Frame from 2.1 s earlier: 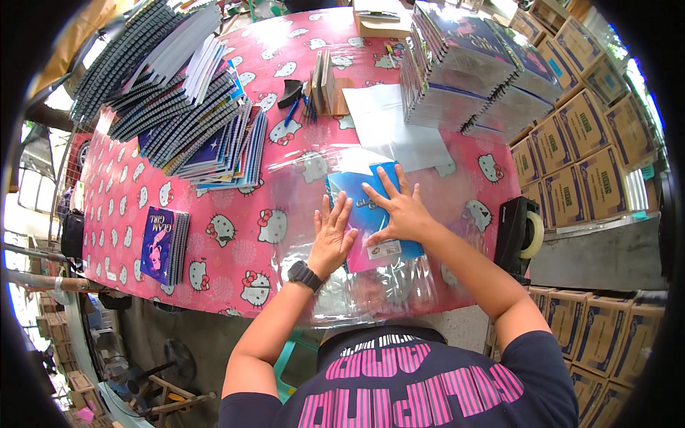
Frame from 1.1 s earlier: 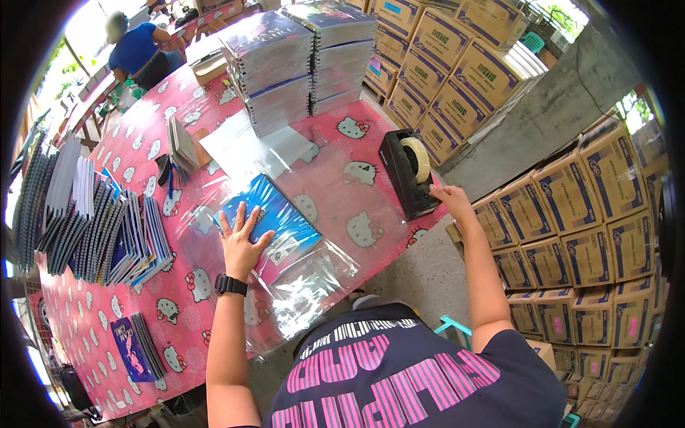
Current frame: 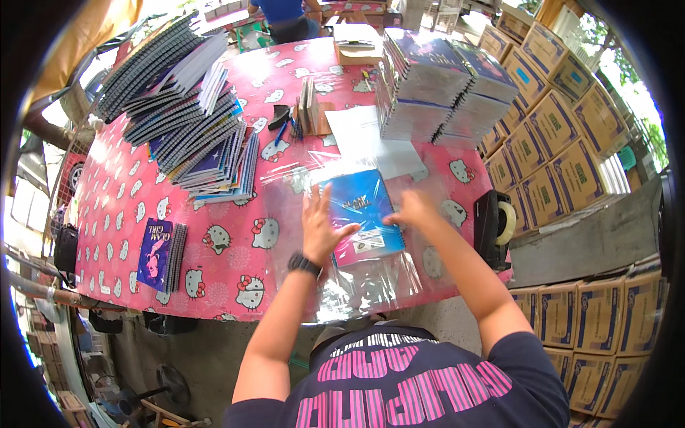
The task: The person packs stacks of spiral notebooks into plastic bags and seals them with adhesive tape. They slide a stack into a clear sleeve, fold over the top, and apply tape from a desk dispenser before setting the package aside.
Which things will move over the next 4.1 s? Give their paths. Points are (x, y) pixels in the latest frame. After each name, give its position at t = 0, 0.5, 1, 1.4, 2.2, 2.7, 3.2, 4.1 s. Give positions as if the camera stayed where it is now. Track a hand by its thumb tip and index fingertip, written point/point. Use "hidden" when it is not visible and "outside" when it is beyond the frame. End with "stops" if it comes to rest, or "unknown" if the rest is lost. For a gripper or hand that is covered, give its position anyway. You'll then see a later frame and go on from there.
stack of spiral notebooks: (360, 217) (353, 188) (352, 218) (353, 223) (359, 224) (347, 225) (351, 223) (362, 219)
clear plastic wrapping sheet: (361, 227) (353, 184) (352, 207) (353, 214) (357, 215) (348, 218) (351, 218) (360, 215)
left hand: (358, 223)/(331, 186) (341, 218)/(302, 179) (329, 248)/(309, 202) (310, 206)/(316, 200) (346, 253)/(346, 249) (329, 254)/(318, 202) (329, 270)/(316, 219) (340, 278)/(355, 227)
right hand: (385, 225)/(404, 206) (375, 213)/(383, 168) (373, 244)/(381, 186) (396, 237)/(417, 201) (386, 244)/(381, 223) (391, 268)/(359, 231) (398, 262)/(374, 231) (510, 250)/(509, 252)

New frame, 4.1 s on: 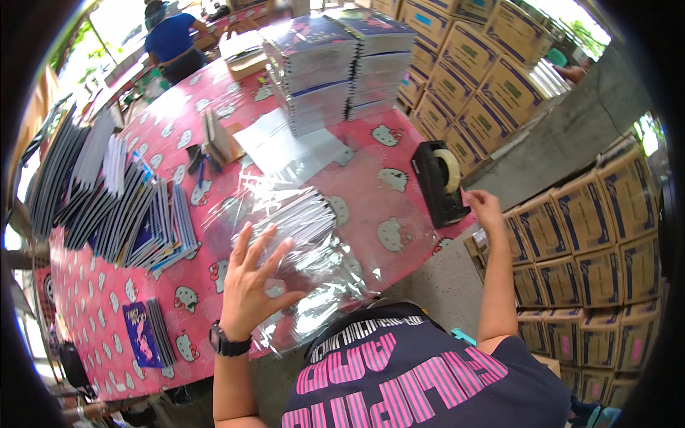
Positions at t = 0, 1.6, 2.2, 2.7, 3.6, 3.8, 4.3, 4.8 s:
clear plastic wrapping sheet: (291, 227) (276, 212) (286, 229) (281, 222) (283, 225) (296, 221) (291, 220) (296, 218)
left hand: (299, 294)/(289, 242) (279, 242)/(266, 218) (285, 248)/(277, 239) (266, 216)/(264, 217) (249, 222)/(249, 224) (267, 214)/(267, 216) (267, 212)/(262, 215) (300, 229)/(234, 168)
right hand: (464, 192)/(464, 194) (298, 190)/(294, 181) (309, 243)/(299, 221) (265, 203)/(271, 192) (460, 198)/(462, 196) (459, 234)/(460, 238) (273, 208)/(292, 192) (363, 271)/(361, 271)

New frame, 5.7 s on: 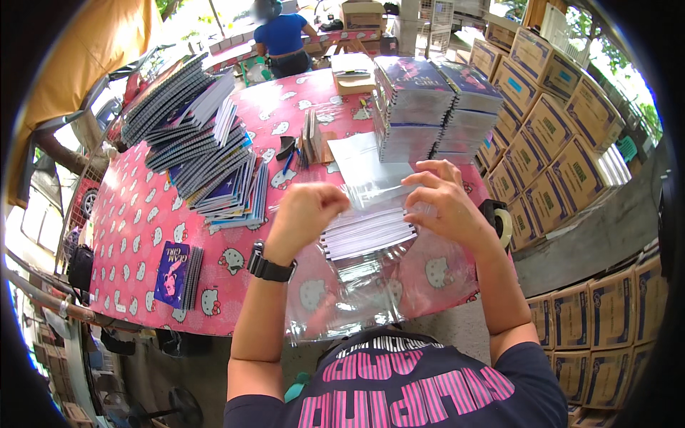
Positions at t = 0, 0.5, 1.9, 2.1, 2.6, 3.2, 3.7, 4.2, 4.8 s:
clear plastic wrapping sheet: (369, 216) (371, 228) (378, 235) (372, 235) (377, 238) (366, 233) (367, 218) (366, 229) (369, 233)
left hand: (344, 201)/(338, 193) (349, 214)/(345, 194) (361, 286)/(370, 236) (354, 287)/(365, 238) (352, 285)/(364, 237) (354, 282)/(372, 233) (349, 208)/(335, 186) (351, 243)/(348, 215) (351, 233)/(349, 221)
right hand: (410, 218)/(411, 207) (435, 233)/(430, 216) (405, 279)/(393, 235) (512, 250)/(514, 252) (507, 263)/(509, 265) (359, 230)/(382, 212) (397, 196)/(399, 165) (366, 215)/(362, 208) (386, 229)/(380, 219)

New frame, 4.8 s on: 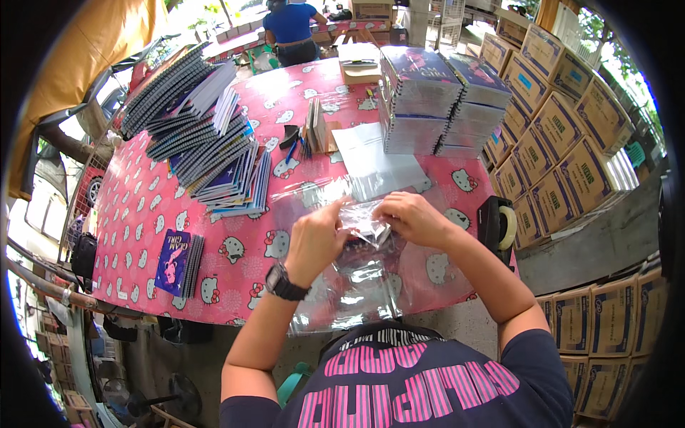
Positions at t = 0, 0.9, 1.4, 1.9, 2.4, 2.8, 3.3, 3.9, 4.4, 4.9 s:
stack of spiral notebooks: (366, 233) (350, 233) (346, 239) (347, 239) (362, 233) (366, 224) (446, 65) (473, 64) stops
clear plastic wrapping sheet: (366, 227) (352, 239) (345, 241) (346, 241) (365, 233) (368, 224) (444, 66) (473, 65) stops
stack of spiral notebooks: (179, 263) (179, 263) (179, 263) (179, 263) (179, 263) (179, 263) (179, 263) (179, 263) (194, 257) (183, 275)
left hand: (348, 226)/(346, 213) (349, 278)/(347, 266) (340, 269)/(314, 243) (340, 268)/(316, 242) (354, 267)/(322, 241) (351, 235)/(342, 225) (393, 196)/(395, 144) (260, 266)/(240, 247) (171, 249)/(167, 251) (168, 275)/(172, 269)
right hand: (383, 223)/(378, 212) (361, 272)/(367, 267) (508, 248)/(513, 245) (499, 287)/(499, 290) (358, 270)/(368, 250) (387, 214)/(393, 215) (502, 71)/(489, 65) (515, 71)/(505, 87) (207, 265)/(212, 267) (189, 277)/(195, 264)

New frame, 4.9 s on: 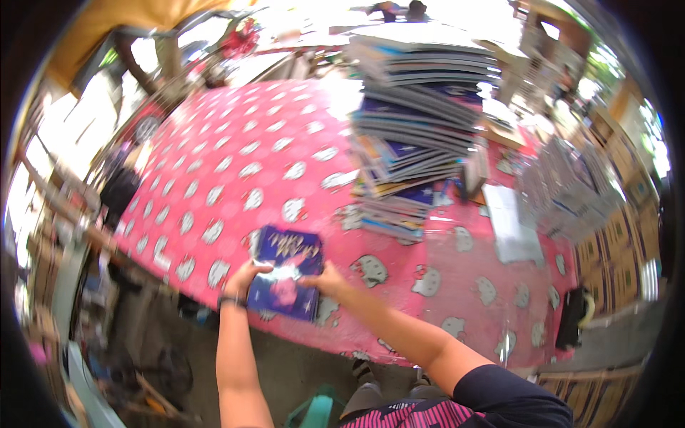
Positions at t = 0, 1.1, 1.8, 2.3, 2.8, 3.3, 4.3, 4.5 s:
stack of spiral notebooks: (286, 272) (546, 331) (505, 310) (507, 284) (493, 294) (492, 294) (496, 295) (499, 295)
clear plastic wrapping sheet: (482, 294) (482, 294) (482, 294) (482, 294) (476, 302) (491, 306) (483, 304) (474, 301)
left hand: (271, 267)/(272, 260) (466, 341)/(463, 302) (486, 338)/(478, 301) (498, 285)/(490, 279) (487, 293)/(475, 291) (472, 291)/(457, 279) (486, 309)/(459, 276) (490, 308)/(466, 275)
right hand: (299, 279)/(306, 265) (561, 334)/(563, 304) (505, 338)/(520, 305) (529, 290)/(531, 285) (533, 299)/(535, 300) (535, 326)/(537, 318) (502, 297)/(508, 280) (507, 242)/(518, 231)

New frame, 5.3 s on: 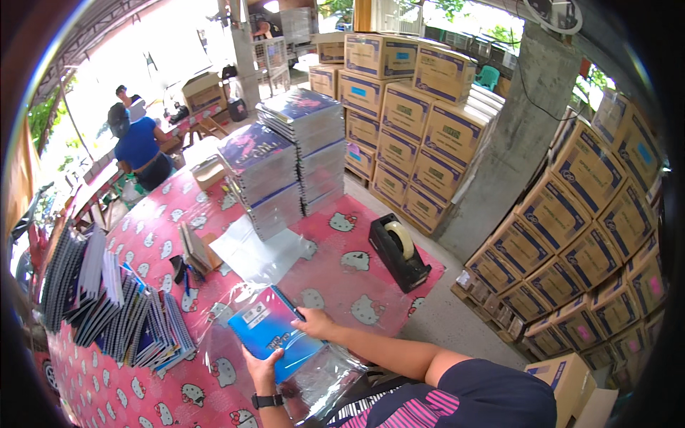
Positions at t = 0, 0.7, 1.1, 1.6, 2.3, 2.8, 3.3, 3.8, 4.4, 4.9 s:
clear plastic wrapping sheet: (287, 342) (310, 335) (284, 335) (291, 350) (286, 350) (303, 334) (304, 351) (264, 346) (232, 337) (250, 342)
left hand: (282, 350)/(250, 337) (261, 343)/(248, 336) (231, 332)/(217, 324) (236, 353)/(226, 339) (266, 342)/(256, 340) (240, 325)/(238, 322) (286, 363)/(285, 352) (260, 354)/(243, 336) (283, 349)/(267, 326) (293, 337)/(273, 311)
right hand: (290, 324)/(297, 309) (278, 351)/(274, 318) unknown

